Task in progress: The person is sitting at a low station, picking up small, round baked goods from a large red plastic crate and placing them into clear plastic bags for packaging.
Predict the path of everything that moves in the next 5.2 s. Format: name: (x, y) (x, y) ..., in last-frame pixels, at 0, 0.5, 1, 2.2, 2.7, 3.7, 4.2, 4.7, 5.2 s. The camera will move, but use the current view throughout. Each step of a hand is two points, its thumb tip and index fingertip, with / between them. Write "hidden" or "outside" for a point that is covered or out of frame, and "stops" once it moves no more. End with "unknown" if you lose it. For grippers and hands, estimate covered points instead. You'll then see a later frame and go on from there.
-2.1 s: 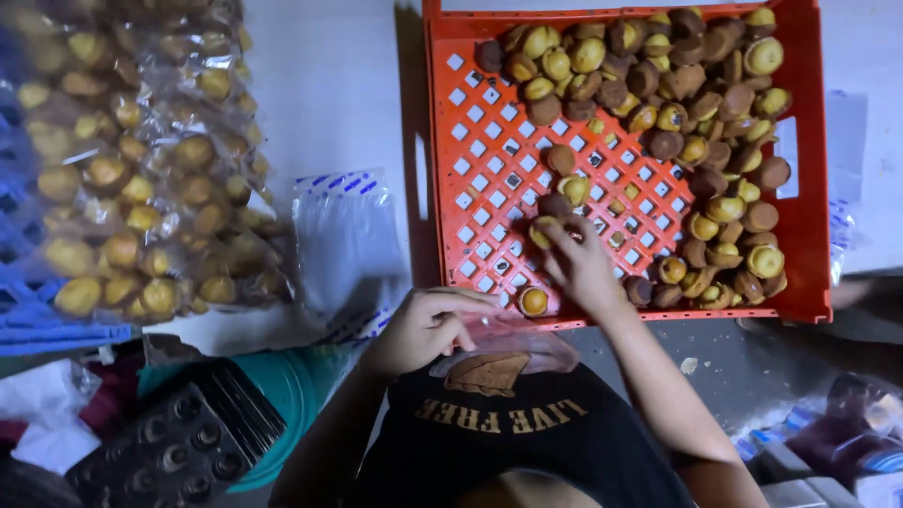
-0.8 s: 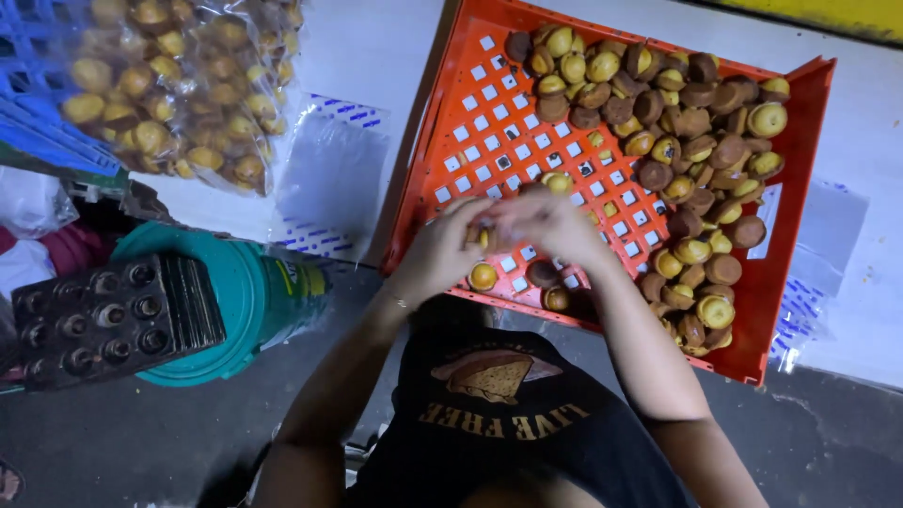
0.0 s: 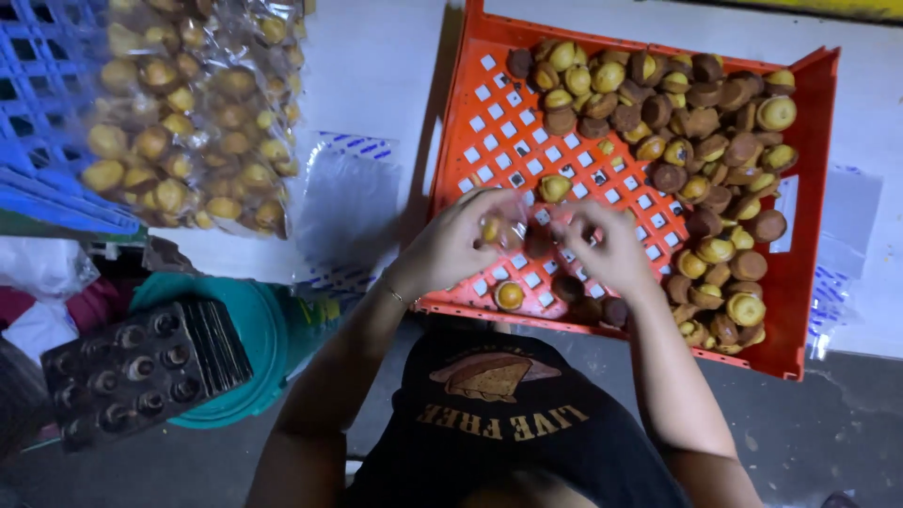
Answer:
clear plastic bag: (508, 230) (483, 225) (447, 225) outside outside hidden hidden hidden hidden
clear plastic bag: hidden hidden hidden (342, 207) (342, 207) (527, 304) (497, 289) (452, 280) (441, 281)
handful of round pastries: (492, 230) (470, 204) (428, 215) outside hidden hidden hidden hidden hidden
left hand: (493, 251)/(522, 194) (454, 221)/(520, 163) (402, 223)/(473, 183) outside (294, 50)/(268, 3) (514, 312)/(510, 300) (466, 306)/(460, 308) (408, 263)/(434, 250) (392, 253)/(420, 252)
right hand: (549, 230)/(539, 207) (569, 260)/(570, 238) (533, 259)/(528, 244) (492, 187)/(492, 180) (565, 258)/(560, 255) (568, 263)/(566, 273) (542, 269)/(534, 274) (589, 100)/(599, 58) (574, 78)/(605, 44)

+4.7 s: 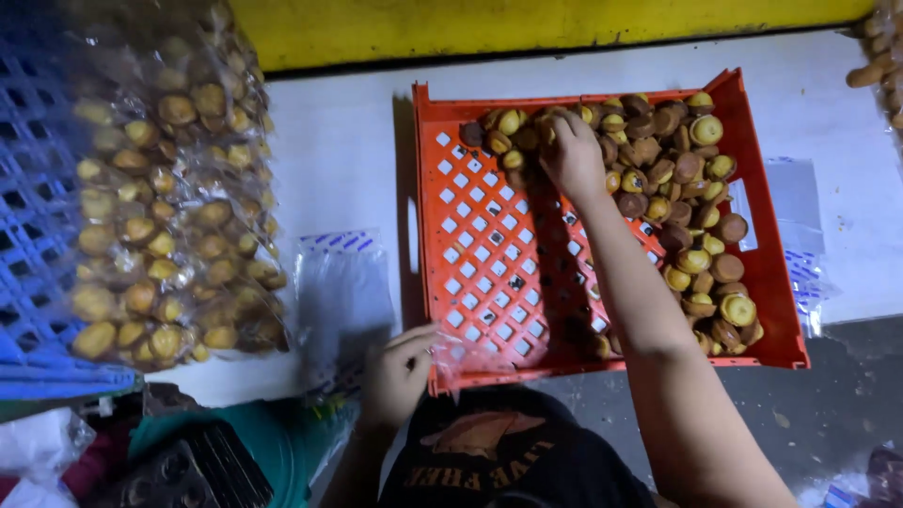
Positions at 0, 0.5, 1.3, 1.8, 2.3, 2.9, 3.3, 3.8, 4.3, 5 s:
clear plastic bag: (466, 356) (457, 361) (553, 330) (555, 262) (585, 247) (536, 230) (491, 222) (220, 112) hidden hidden
clear plastic bag: hidden hidden hidden hidden hidden hidden hidden (333, 310) (342, 303) (536, 339)
handful of round pastries: (550, 130) (543, 135) (592, 124) (548, 260) (564, 262) (523, 239) (489, 228) (220, 116) hidden hidden
left hand: (421, 351)/(443, 332) (404, 347)/(431, 339) (520, 326)/(534, 315) (601, 295)/(609, 267) (569, 273)/(580, 231) (518, 252)/(536, 198) (486, 214)/(492, 193) (213, 114)/(216, 119) (358, 303)/(347, 293) (510, 346)/(507, 342)
right hand: (547, 159)/(547, 124) (529, 143)/(549, 111) (577, 147)/(611, 104) (564, 295)/(548, 271) (619, 210)/(622, 185) (578, 189)/(584, 176) (521, 242)/(524, 215) (555, 258)/(549, 248) (583, 273)/(579, 286) (531, 337)/(520, 333)

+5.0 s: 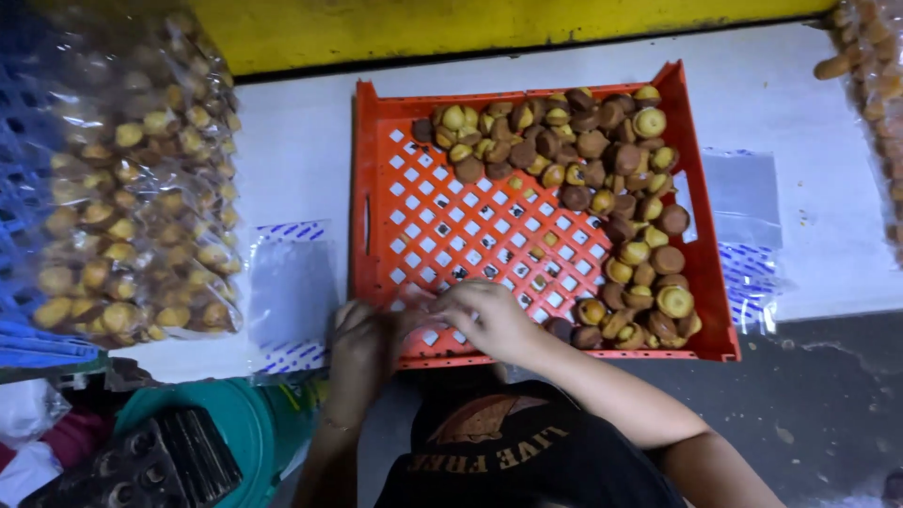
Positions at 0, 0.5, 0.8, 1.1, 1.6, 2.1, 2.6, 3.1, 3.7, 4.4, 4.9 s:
clear plastic bag: (419, 310) (472, 318) (448, 333) (435, 342) (384, 332) (393, 330) (475, 316) (503, 277) (489, 278) (411, 232) (345, 232)
handful of round pastries: hidden hidden hidden (570, 205) (572, 197) (513, 146) (625, 148) (503, 261) (484, 268) (421, 239) (378, 232)
left hand: (417, 324)/(415, 320) (420, 320)/(431, 306) (396, 334)/(412, 319) (386, 338)/(409, 323) (354, 318)/(379, 311) (364, 322)/(394, 314) (439, 321)/(459, 294) (499, 270)/(509, 250) (469, 287)/(494, 249) (410, 246)/(437, 205) (370, 210)/(381, 204)
right hand: (436, 315)/(429, 312) (558, 256)/(544, 237) (595, 221)/(603, 207) (561, 217)/(570, 198) (558, 207)/(581, 191) (509, 167)/(516, 135) (612, 166)/(638, 132) (512, 280)/(500, 244) (560, 214)/(570, 204) (505, 200)/(529, 172) (391, 239)/(402, 210)

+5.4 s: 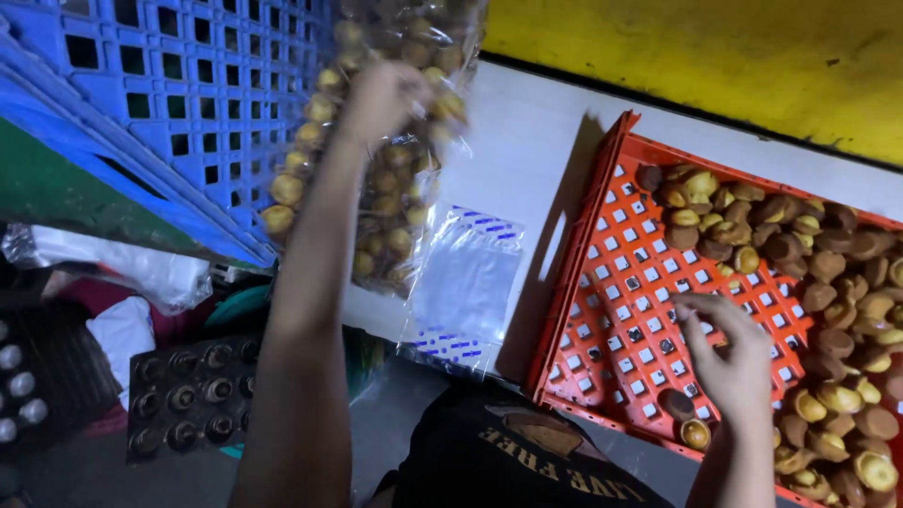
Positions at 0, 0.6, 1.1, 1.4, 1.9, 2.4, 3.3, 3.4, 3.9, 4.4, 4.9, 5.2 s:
clear plastic bag: (466, 286) (471, 285) (738, 424) (733, 413) (681, 411) (674, 391) (676, 320) (719, 331) (859, 442) (870, 432) (784, 390) (711, 366)
handful of round pastries: hidden hidden hidden hidden (724, 230) (805, 246) (698, 302) (678, 312) (754, 406) (757, 384) (708, 358) (571, 256)
left hand: (422, 94)/(434, 93) (478, 328)/(469, 321) (652, 388)/(643, 376) (592, 362)/(610, 354) (573, 381)/(593, 383) (581, 364)/(610, 369) (695, 325)/(683, 304) (741, 367)/(745, 371) (732, 398)/(789, 380) (728, 385)/(782, 360) (699, 334)/(733, 330) (683, 351)/(687, 317)
right hand: (679, 311)/(671, 303) (721, 355)/(708, 351) (680, 367)/(675, 367) (695, 371)/(689, 371) (710, 231)/(740, 218) (772, 254)/(816, 227) (641, 350)/(647, 333) (674, 364)/(680, 353) (812, 396)/(843, 389) (841, 348)/(868, 352) (731, 362)/(738, 354) (710, 350)/(706, 341)

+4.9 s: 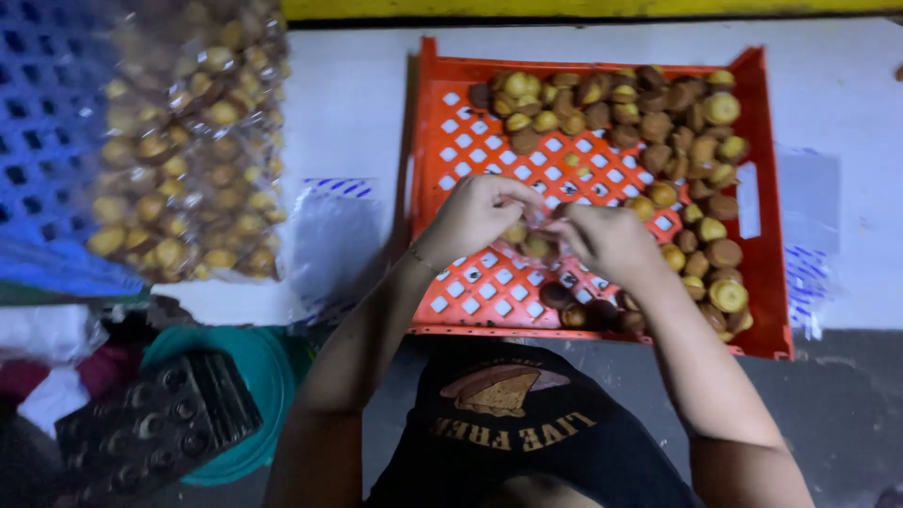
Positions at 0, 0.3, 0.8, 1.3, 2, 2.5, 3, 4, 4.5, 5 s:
clear plastic bag: (533, 233) (497, 230) (211, 115) hidden hidden hidden hidden hidden hidden hidden
clear plastic bag: hidden hidden (312, 255) (333, 245) (537, 291) (538, 318) (531, 312) (453, 294) (452, 276) (507, 277)
handful of round pastries: (528, 237) (392, 186) (218, 120) hidden hidden hidden hidden hidden hidden hidden
handful of round pastries: hidden hidden hidden hidden hidden (674, 199) (662, 203) (573, 123) (628, 79) (612, 139)
left hand: (513, 218)/(542, 204) (498, 237)/(496, 205) (210, 118)/(207, 108) (376, 296)/(362, 278) (498, 308)/(488, 321) (481, 313)/(501, 304) (468, 308)/(491, 298) (424, 288)/(442, 294) (415, 284)/(449, 285) (471, 279)/(494, 258)
right hand: (540, 232)/(553, 225) (511, 227)/(509, 221) (489, 235)/(482, 225) (501, 244)/(489, 235) (546, 245)/(536, 246) (665, 216)/(674, 191) (660, 210)/(673, 190) (547, 130)/(589, 109) (596, 83)/(642, 60) (590, 105)/(572, 84)

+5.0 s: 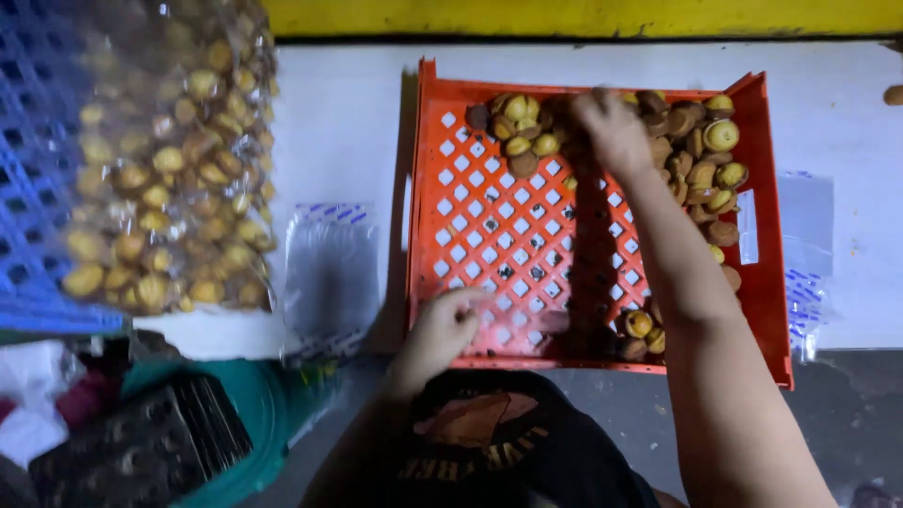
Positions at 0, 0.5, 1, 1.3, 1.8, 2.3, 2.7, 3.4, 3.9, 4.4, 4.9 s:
clear plastic bag: (519, 322) (538, 273) (591, 297) (579, 279) (517, 280) (504, 289) (455, 284) (389, 269) (186, 191) hidden hidden
clear plastic bag: hidden hidden hidden hidden hidden hidden hidden hidden (300, 289) (333, 276) (536, 359)
handful of round pastries: (618, 166) (602, 229) (585, 292) (564, 289) (510, 278) (479, 273) (421, 262) (377, 267) (195, 191) hidden hidden
left hand: (477, 313)/(499, 290) (560, 292)/(581, 265) (567, 312)/(604, 269) (546, 296)/(574, 255) (501, 291)/(535, 258) (467, 292)/(510, 259) (390, 280)/(462, 234) (385, 273)/(381, 257) (179, 178)/(181, 176) (355, 292)/(354, 297) (496, 349)/(495, 346)
right hand: (591, 125)/(574, 104) (543, 307)/(539, 292) (657, 298)/(660, 269) (626, 271)/(629, 260) (532, 300)/(532, 295) (616, 258)/(613, 254) (565, 283)/(581, 263) (413, 279)/(424, 272) (467, 292)/(458, 282) (463, 322)/(452, 306) (538, 318)/(531, 319)

